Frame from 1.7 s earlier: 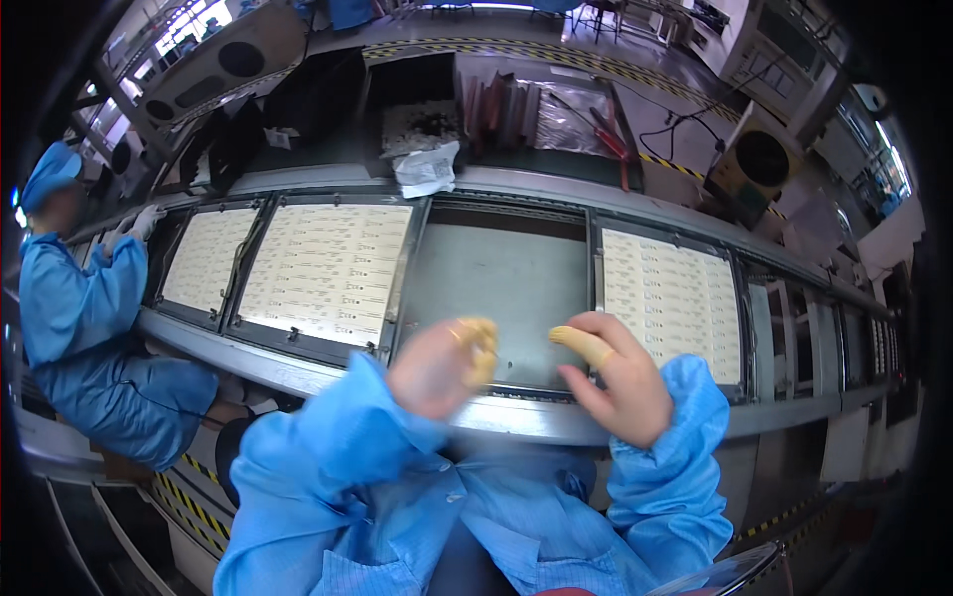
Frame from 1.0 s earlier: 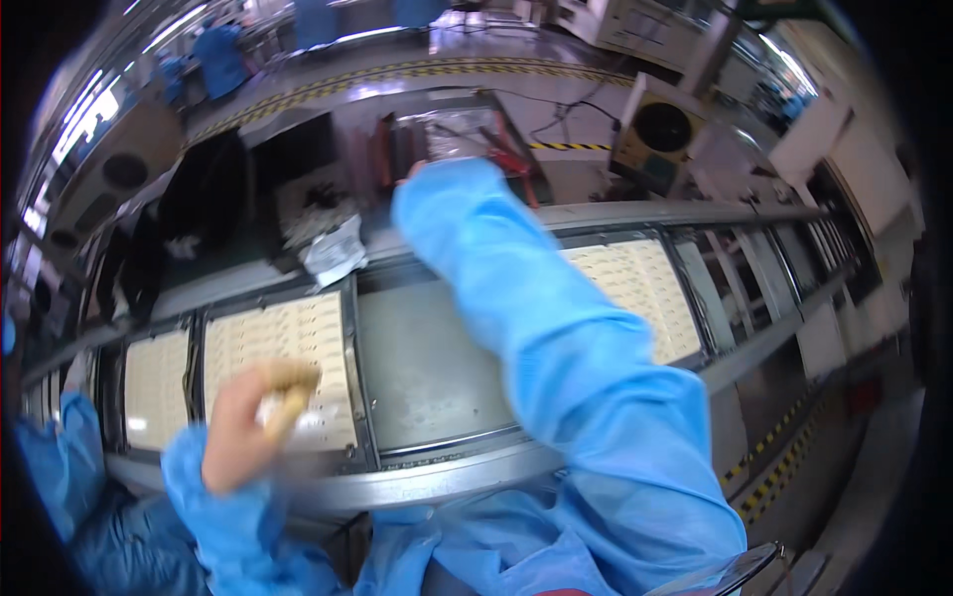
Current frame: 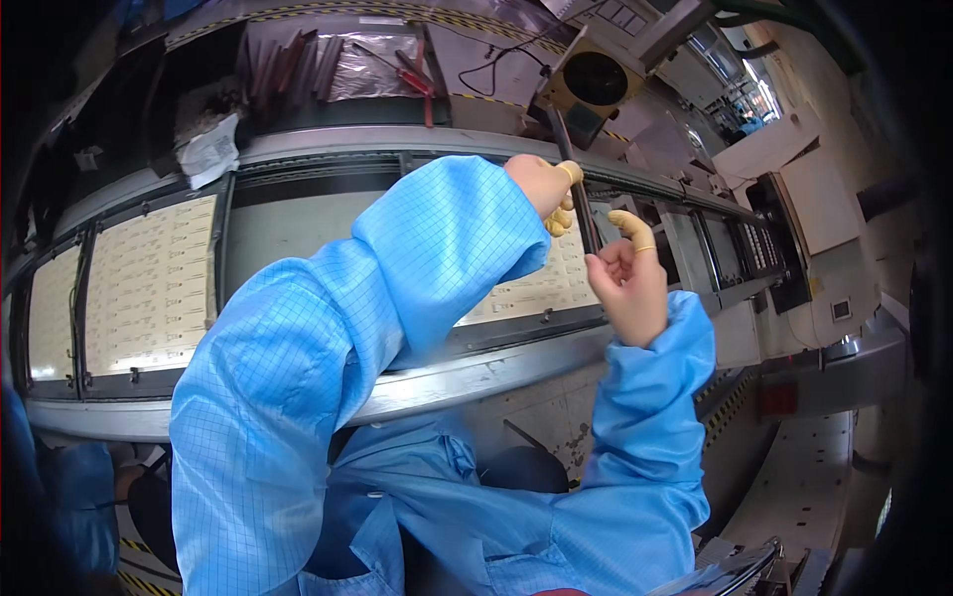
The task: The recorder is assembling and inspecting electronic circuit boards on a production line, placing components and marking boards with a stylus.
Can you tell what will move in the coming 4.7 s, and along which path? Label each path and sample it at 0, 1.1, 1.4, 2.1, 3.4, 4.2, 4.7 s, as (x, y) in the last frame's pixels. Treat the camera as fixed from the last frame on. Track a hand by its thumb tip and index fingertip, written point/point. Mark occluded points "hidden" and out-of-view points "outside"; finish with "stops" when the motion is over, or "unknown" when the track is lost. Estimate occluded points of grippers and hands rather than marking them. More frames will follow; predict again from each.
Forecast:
red-brown hold-down strip: (573, 182) (565, 229) (564, 234) (573, 235) hidden (593, 235) (593, 235)
red-brown hold-down strip: hidden hidden hidden hidden (468, 87) (513, 236) (522, 234)
left hand: (569, 175)/(570, 192) (530, 228)/(560, 198) (530, 231)/(560, 204) (541, 229)/(572, 207) (459, 104)/(450, 136) (461, 211)/(433, 210) (494, 200)/(474, 194)
right hand: (590, 262)/(610, 215) (566, 277)/(571, 240) (567, 277)/(569, 243) (575, 248)/(579, 245) (516, 134)/(521, 116) (516, 258)/(520, 239) (518, 255)/(523, 240)

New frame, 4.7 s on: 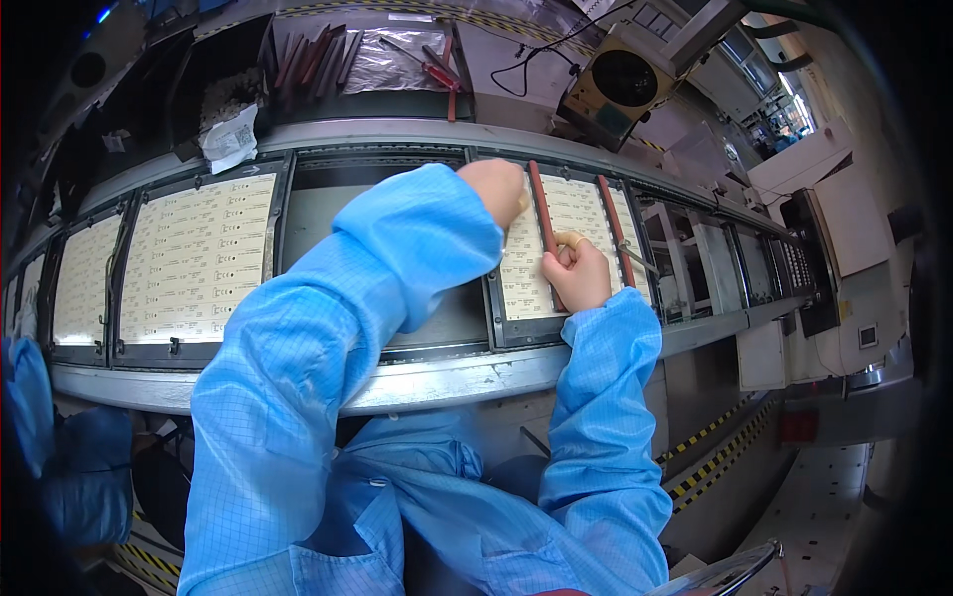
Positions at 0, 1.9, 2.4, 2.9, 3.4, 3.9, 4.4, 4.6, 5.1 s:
red-brown hold-down strip: (546, 231) hidden hidden hidden (611, 229) stops
short brown metal bar: (109, 276) (109, 276) (120, 259) (182, 249) hidden hidden hidden hidden (206, 223)
circuit board panel in black carrier: (197, 259) (197, 259) (197, 259) (197, 259) (275, 252) (281, 252) (262, 245) stops
handful of small white connectors: hidden hidden hidden (233, 198) (290, 225) (261, 245) (287, 250) stops
left hand: (522, 200)/(503, 193) (134, 317)/(121, 309) (133, 285)/(127, 286) (181, 276)/(176, 274) (233, 214)/(223, 216) (207, 201)/(198, 212) (245, 261)/(248, 236) (261, 275)/(265, 247) (266, 259)/(261, 248)
right hand: (546, 258)/(552, 243) (227, 113)/(238, 106) (233, 72)/(243, 63) (267, 209)/(283, 200) (307, 240)/(319, 233) (293, 251)/(281, 230) (360, 235)/(346, 222) (357, 247)/(349, 233) (390, 185)/(387, 174)

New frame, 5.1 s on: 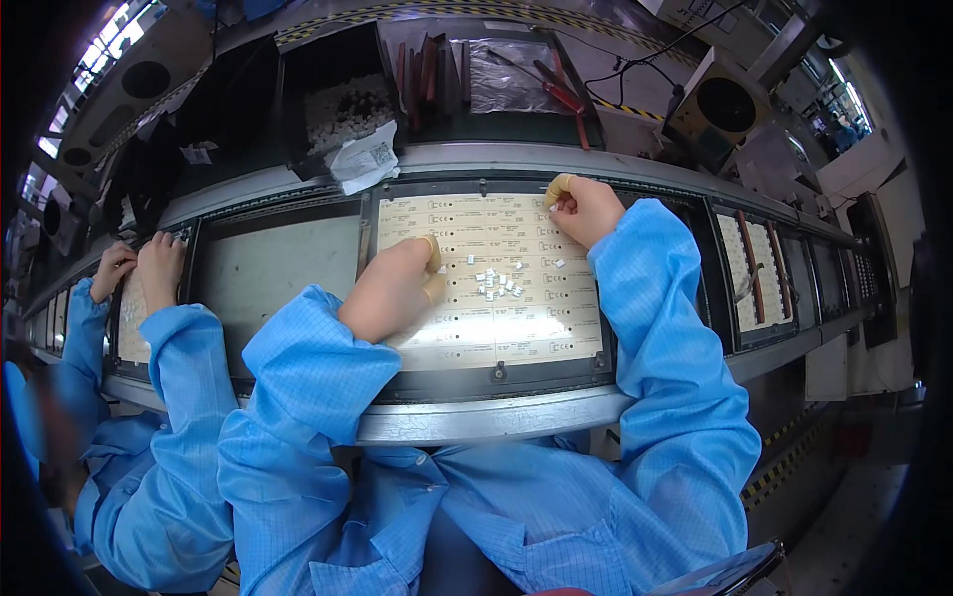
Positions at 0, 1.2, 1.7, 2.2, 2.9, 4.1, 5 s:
circuit board panel in black carrier: (488, 279) (488, 279) (455, 277) (479, 278) stops
left hand: (439, 283)/(431, 271) (427, 202)/(429, 197) (393, 211)/(398, 203) (396, 210)/(401, 200) (418, 251)/(435, 228) (417, 236)/(423, 219) (424, 223)/(426, 214)
right hand: (555, 213)/(552, 201) (622, 233)/(633, 225) (548, 249)/(563, 233) (535, 266)/(529, 257) (522, 221)/(516, 214) (516, 274)/(504, 256) (557, 245)/(551, 235)

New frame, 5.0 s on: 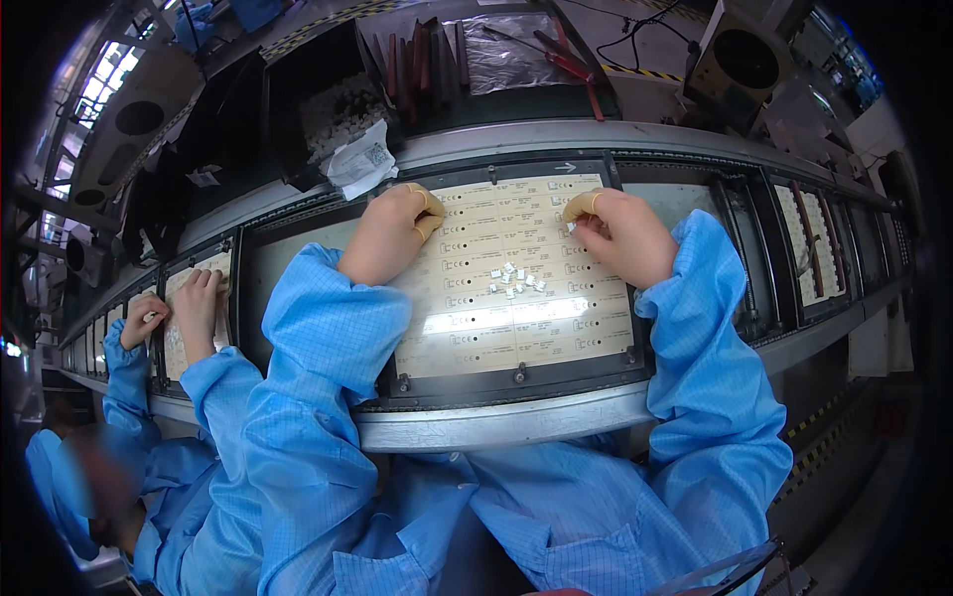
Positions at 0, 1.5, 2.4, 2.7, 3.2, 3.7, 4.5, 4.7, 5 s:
left hand: (435, 218)/(436, 208) (503, 299)/(510, 281) (460, 228)/(466, 217) (461, 230)/(463, 221) (502, 256)/(510, 236) (523, 277)/(531, 265) (470, 235)/(476, 222) (479, 240)/(482, 229) (479, 245)/(483, 232)
right hand: (581, 228)/(573, 217) (581, 214)/(573, 207) (597, 259)/(588, 243) (602, 256)/(596, 243) (600, 231)/(589, 219) (600, 230)/(591, 223) (556, 251)/(551, 239) (600, 242)/(592, 232) (631, 244)/(624, 231)

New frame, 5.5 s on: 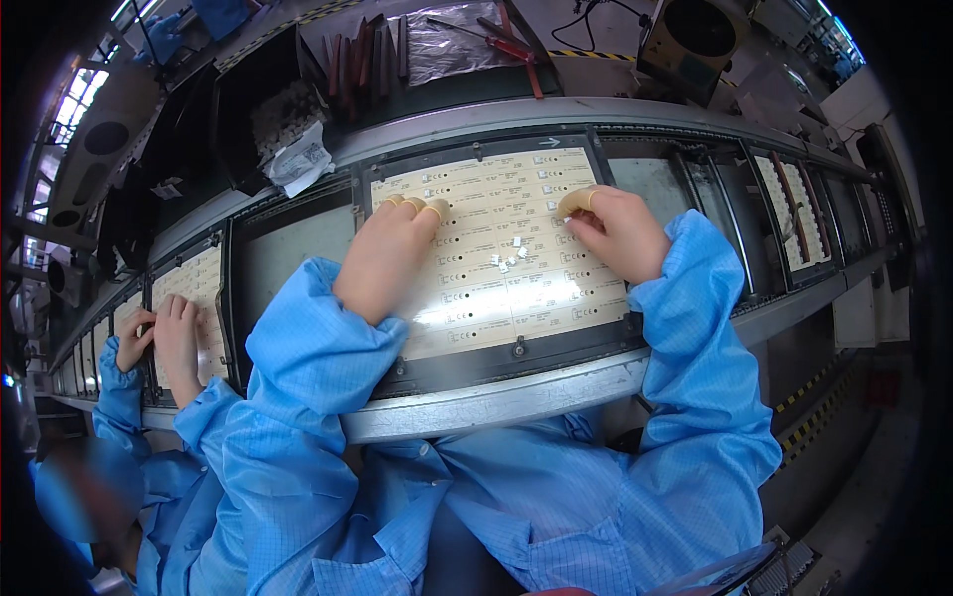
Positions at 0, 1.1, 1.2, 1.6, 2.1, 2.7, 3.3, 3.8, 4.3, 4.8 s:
left hand: (432, 236)/(439, 215) (494, 279)/(499, 254) (489, 272)/(494, 250) (446, 249)/(445, 234) (434, 240)/(435, 234) (453, 244)/(458, 235) (534, 255)/(540, 246) (484, 243)/(491, 233) (465, 248)/(466, 236) (476, 251)/(482, 242)
right hand: (572, 225)/(568, 212) (525, 248)/(524, 232) (525, 247)/(524, 233) (548, 236)/(544, 224) (603, 241)/(598, 227) (583, 239)/(580, 228) (586, 237)/(582, 227) (580, 237)/(575, 221) (576, 256)/(576, 242) (605, 252)/(604, 238)

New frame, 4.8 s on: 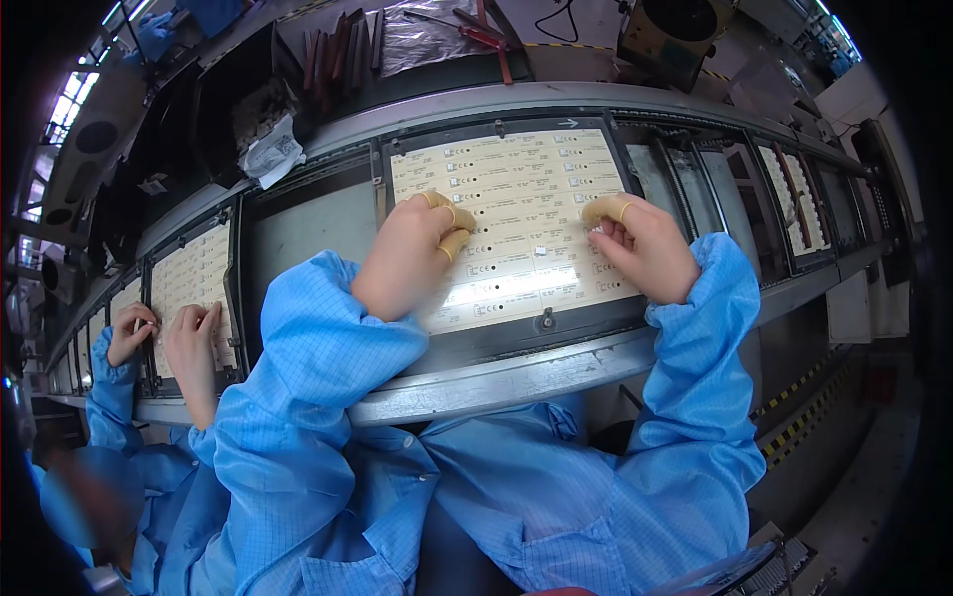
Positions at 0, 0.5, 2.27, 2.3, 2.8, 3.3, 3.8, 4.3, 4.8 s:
few small white connectors: hidden hidden hidden hidden hidden hidden hidden (214, 72) (546, 253)
left hand: (462, 237)/(469, 227) (455, 235)/(458, 227) (471, 246)/(474, 236) (471, 247)/(476, 237) (248, 127)/(247, 114) (278, 117)/(285, 102) (263, 126)/(261, 113) (204, 70)/(209, 60) (521, 271)/(536, 251)
right hand: (597, 238)/(597, 224) (598, 232)/(593, 218) (570, 252)/(565, 237) (577, 250)/(571, 235) (604, 252)/(597, 237) (607, 255)/(600, 243) (601, 251)/(594, 236) (653, 236)/(648, 216) (575, 274)/(570, 251)

